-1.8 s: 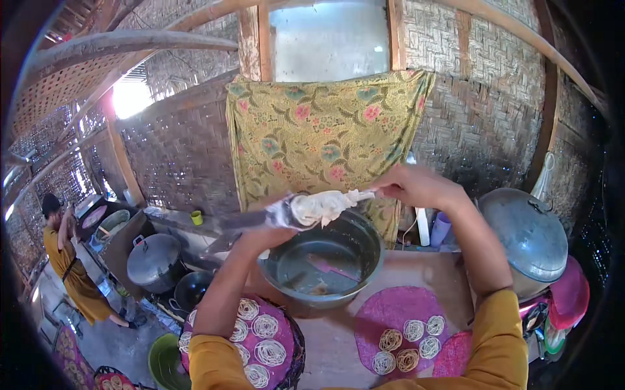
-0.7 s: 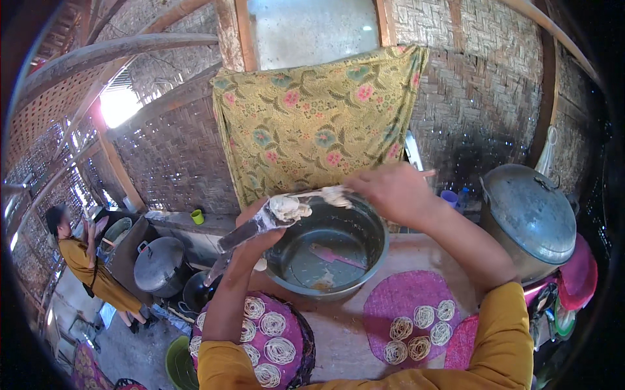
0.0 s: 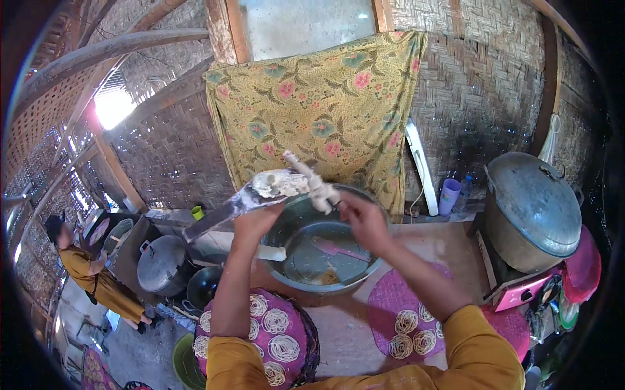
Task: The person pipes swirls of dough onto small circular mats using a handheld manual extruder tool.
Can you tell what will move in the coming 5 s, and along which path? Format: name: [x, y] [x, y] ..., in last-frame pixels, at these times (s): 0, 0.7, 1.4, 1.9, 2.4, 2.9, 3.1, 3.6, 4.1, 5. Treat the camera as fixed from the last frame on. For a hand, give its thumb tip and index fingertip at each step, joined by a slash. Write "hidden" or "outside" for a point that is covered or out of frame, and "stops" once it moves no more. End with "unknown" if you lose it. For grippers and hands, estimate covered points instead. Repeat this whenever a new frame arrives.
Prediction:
wooden-handled extruder barrel with brass tube: [262, 192] [271, 196] [141, 239] [150, 233] [334, 289] [438, 351] [451, 350] [456, 274] [451, 271] [443, 270]
wooden-handled extruder plunger: [259, 252] [219, 249] [190, 245] [235, 258] [471, 306] [476, 323] [475, 325] [463, 259] [457, 256] [449, 256]
wooden dough stick: [327, 192] [313, 216] [312, 269] [321, 249] [340, 249] stops
left hand: [284, 197]/[279, 186] [281, 198]/[268, 186] [167, 222]/[152, 216] [144, 229]/[147, 224] [354, 295]/[346, 280] [450, 359]/[447, 342] [466, 359]/[465, 342] [440, 215]/[426, 216] [432, 217]/[419, 224] [421, 217]/[407, 222]
right hand: [344, 209]/[338, 196] [323, 224]/[316, 214] [323, 266]/[324, 265] [323, 256]/[325, 250] [489, 288]/[461, 306] [477, 351]/[488, 310] [478, 350]/[482, 311] [480, 287]/[473, 291] [474, 277]/[474, 290] [469, 273]/[465, 288]

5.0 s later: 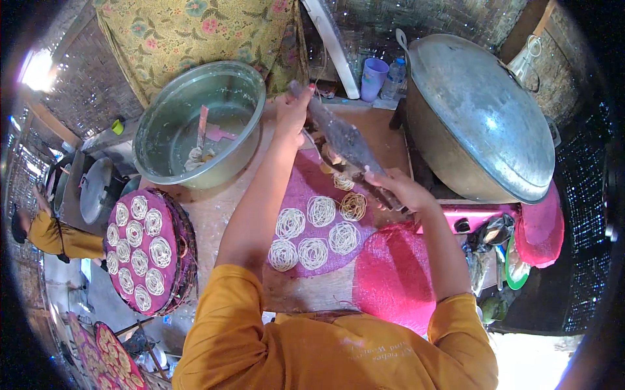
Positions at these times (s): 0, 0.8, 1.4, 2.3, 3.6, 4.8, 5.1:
wooden-handled extruder barrel with brass tube: [337, 162] [321, 162] [319, 175] [142, 299] [261, 294] [265, 253] [267, 249]
wooden-handled extruder plunger: [347, 143] [330, 144] [327, 160] [164, 311] [265, 277] [261, 233] [264, 230]
purple round mesh mat: [314, 213] [314, 213] [314, 213] [305, 228] [305, 255] stops
left hand: [311, 89]/[297, 96] [286, 97]/[273, 107] [288, 112]/[266, 113] [110, 322]/[86, 320] [178, 243]/[193, 252] [182, 214]/[195, 220] [180, 212]/[193, 220]
right hand: [371, 172]/[369, 193] [356, 173]/[365, 189] [358, 186]/[356, 177] [309, 296]/[304, 290] [302, 277]/[324, 300] [294, 235]/[319, 248] [298, 232]/[325, 245]

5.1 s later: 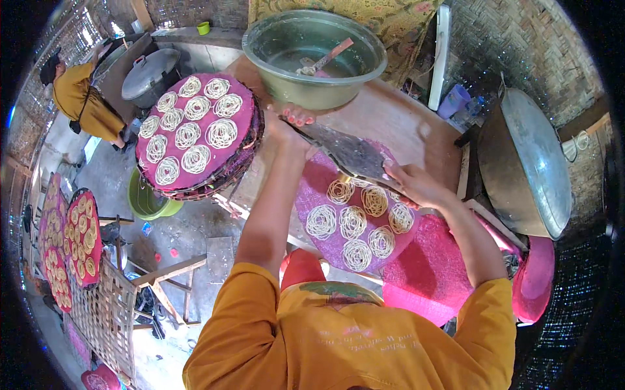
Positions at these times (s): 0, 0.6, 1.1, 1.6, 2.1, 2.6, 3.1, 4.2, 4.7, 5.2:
wooden-handled extruder barrel with brass tube: [346, 173] [323, 167] [378, 150] [407, 165] [369, 216] [280, 120] [186, 62] [291, 0] [298, 11] outside
wooden-handled extruder plunger: [353, 154] [336, 152] [395, 131] [422, 153] [466, 241] [449, 128] [257, 96] [292, 23] [303, 27] [274, 18]
wooden dough stick: [327, 58] [327, 58] [327, 58] [327, 58] [327, 58] [327, 58] [327, 58] [315, 68] [307, 70] outside
left hand: [270, 106]/[283, 117] [253, 89]/[274, 99] [379, 116]/[388, 100] [422, 179]/[419, 164] [380, 209]/[385, 215] [306, 137]/[303, 121] [213, 70]/[208, 50] [303, 7]/outside [309, 14]/[306, 3] [335, 0]/outside
right hand: [387, 166]/[395, 192] [379, 162]/[381, 192] [444, 168]/[439, 187] [452, 169]/[442, 197] [414, 211]/[403, 175] [509, 110]/[510, 111] [371, 184]/[372, 156] [322, 78]/[324, 80] [312, 82]/[314, 84] outside/[407, 4]

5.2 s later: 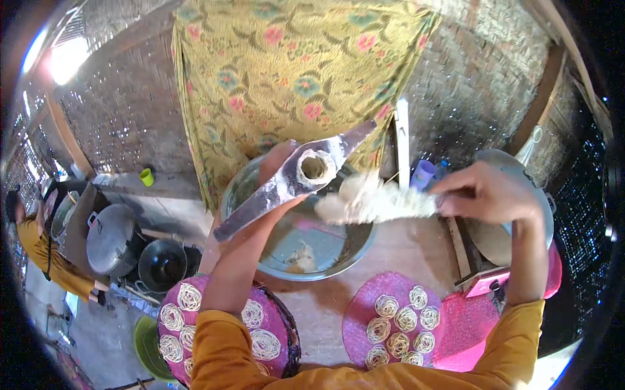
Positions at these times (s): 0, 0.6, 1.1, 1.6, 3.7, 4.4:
wooden-handled extruder barrel with brass tube: [311, 169] [279, 169] [248, 170] [253, 179] [281, 218] [409, 328]
wooden-handled extruder plunger: [256, 212] [211, 227] [189, 231] [189, 245] [385, 302] [450, 308]
wooden dough stick: [415, 202] [424, 196] [427, 174] [407, 171] [311, 248] [311, 248]
left hand: [322, 172]/[312, 156] [304, 173]/[303, 158] [278, 182]/[269, 155] [288, 180]/[280, 157] [294, 233]/[286, 216] [420, 345]/[425, 324]
right hand: [442, 209]/[435, 201] [450, 216]/[447, 202] [451, 202]/[451, 189] [440, 197]/[433, 182] [415, 277]/[368, 303] [454, 334]/[450, 300]

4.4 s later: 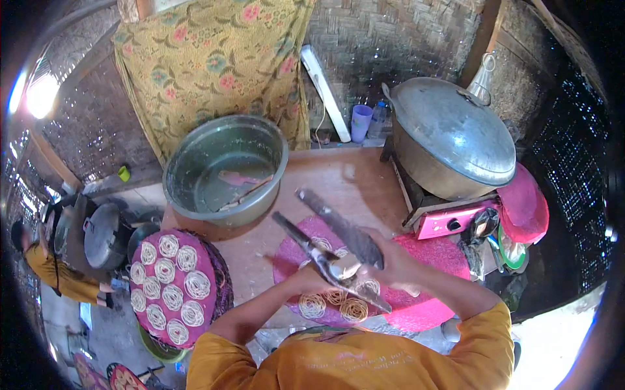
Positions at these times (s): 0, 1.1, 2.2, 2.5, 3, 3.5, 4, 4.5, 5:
wooden-handled extruder barrel with brass tube: [330, 266] [393, 190] [397, 206] [395, 204] [396, 197] [302, 244] [291, 235] [270, 221] [288, 221]
wooden-handled extruder plunger: [355, 239] [447, 180] [445, 202] [446, 196] [454, 190] [325, 242] [298, 216] [276, 204] [293, 205]
purple round mesh mat: [327, 273] [331, 274] [338, 242] [335, 241] [333, 247] [325, 268] stops
left hand: [345, 287]/[351, 263] [349, 222]/[352, 219] [326, 201]/[324, 194] [317, 291]/[317, 282] [325, 297]/[321, 292] [281, 212]/[250, 188] [244, 194]/[230, 201] [226, 183]/[223, 185] [239, 191]/[239, 195]
right hand: [361, 270]/[360, 232] [454, 237]/[414, 215] [453, 258]/[417, 234] [448, 252]/[412, 230] [449, 258]/[410, 226] [361, 291]/[353, 264] [337, 243]/[331, 231] [311, 225]/[313, 229] [329, 220]/[330, 225]

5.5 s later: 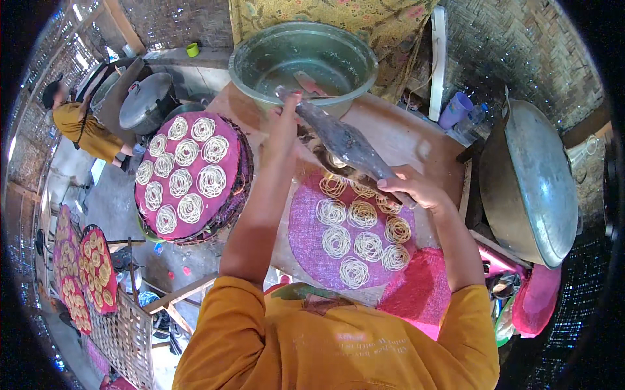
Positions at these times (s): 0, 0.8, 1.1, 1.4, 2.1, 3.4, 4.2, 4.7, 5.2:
wooden-handled extruder barrel with brass tube: [335, 161] [310, 202] [301, 208] [295, 202] [305, 231] [293, 248] [242, 218] [225, 222] [207, 213]
wooden-handled extruder plunger: [350, 145] [323, 184] [313, 191] [306, 184] [318, 212] [300, 236] [244, 243] [227, 240] [212, 237]
bright pink round mesh mat: [420, 292] [420, 292] [420, 292] [420, 292] [420, 292] [420, 292] [438, 316] [443, 257] [352, 229]
left hand: [294, 97]/[292, 99] [273, 134]/[272, 137] [256, 141]/[258, 144] [251, 137]/[251, 142] [259, 165]/[255, 161] [243, 188]/[238, 179] [231, 217]/[212, 207] [219, 221]/[195, 210] [205, 214]/[178, 205]
right hand: [381, 184]/[382, 191] [360, 217]/[355, 227] [349, 228]/[354, 237] [346, 226]/[352, 233] [359, 251]/[357, 254] [356, 272]/[348, 255] [475, 331]/[474, 332] [509, 291]/[527, 266] [418, 247]/[422, 240]

